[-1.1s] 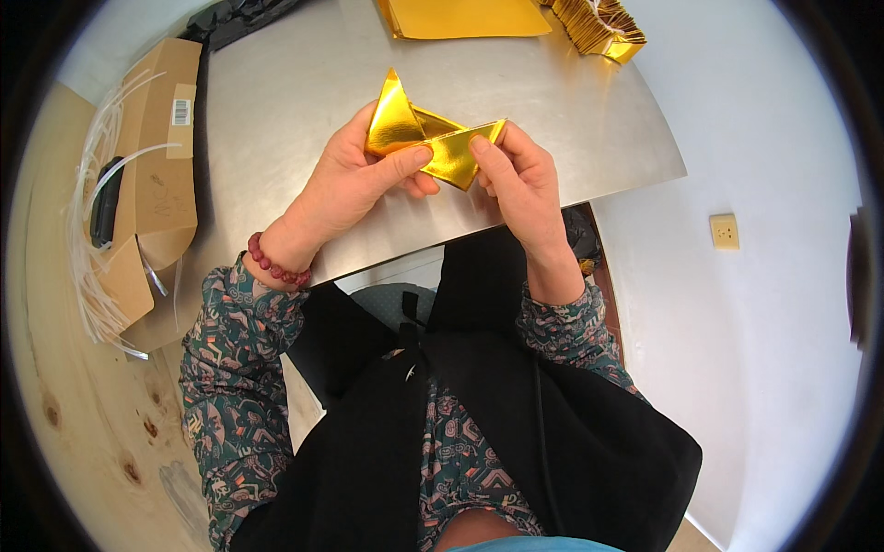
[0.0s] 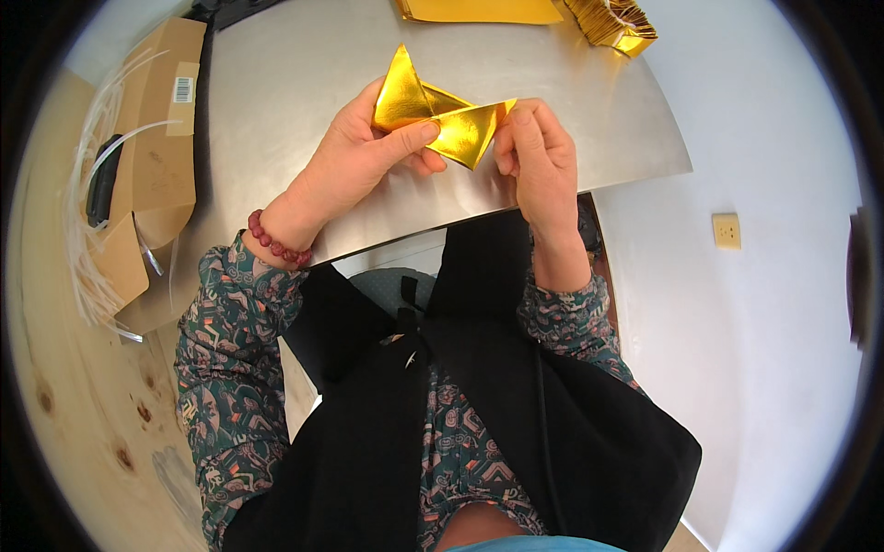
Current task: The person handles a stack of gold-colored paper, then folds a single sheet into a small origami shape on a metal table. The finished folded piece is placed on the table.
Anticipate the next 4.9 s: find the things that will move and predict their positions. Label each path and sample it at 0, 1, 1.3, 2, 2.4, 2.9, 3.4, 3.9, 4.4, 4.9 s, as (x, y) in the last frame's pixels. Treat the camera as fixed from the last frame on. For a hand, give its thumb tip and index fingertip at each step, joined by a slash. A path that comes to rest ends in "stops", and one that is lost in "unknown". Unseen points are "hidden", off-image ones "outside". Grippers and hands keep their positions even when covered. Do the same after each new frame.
folded gold foil paper: (438, 116) (447, 122) (437, 113) (435, 110) (439, 103) (429, 92) (429, 87) (437, 95) (402, 150) (402, 151)
left hand: (435, 127)/(435, 92) (439, 133)/(446, 99) (429, 122)/(434, 93) (421, 116)/(433, 96) (418, 111)/(431, 92) (411, 106)/(416, 83) (394, 84)/(415, 87) (396, 92)/(419, 94) (367, 139)/(355, 112) (402, 213)/(405, 156)
right hand: (507, 107)/(495, 131) (504, 112)/(503, 147) (495, 119)/(491, 147) (455, 154)/(459, 168) (468, 148)/(472, 168) (469, 124)/(476, 100) (458, 115)/(471, 113) (457, 117)/(463, 109) (428, 147)/(420, 128) (428, 209)/(422, 151)

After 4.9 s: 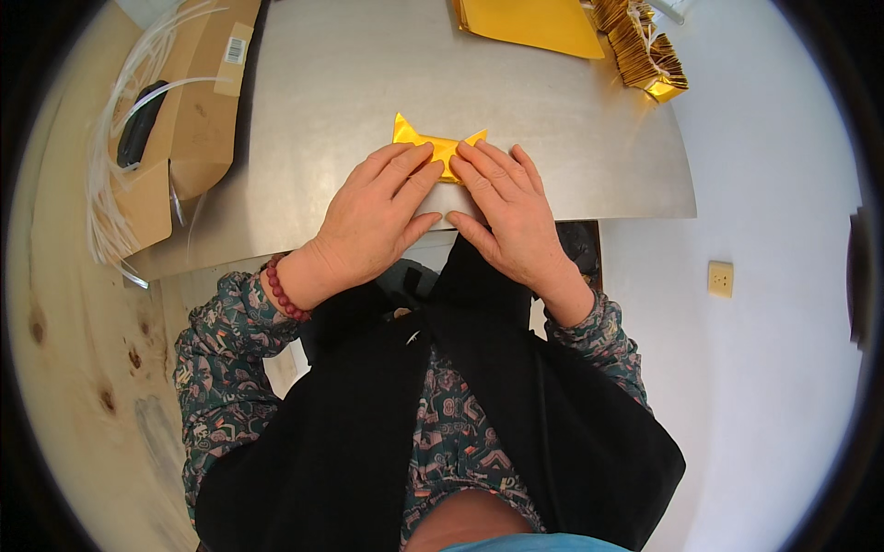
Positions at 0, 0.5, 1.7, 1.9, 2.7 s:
folded gold foil paper: (438, 156) (450, 165) (448, 170) (448, 171) (442, 164)
left hand: (426, 215)/(440, 161) (454, 235)/(463, 165) (471, 278)/(488, 189) (472, 279)/(486, 191) (465, 265)/(483, 182)
right hand: (452, 216)/(457, 160) (475, 227)/(468, 170) (490, 214)/(484, 167) (489, 204)/(486, 159) (497, 212)/(487, 173)

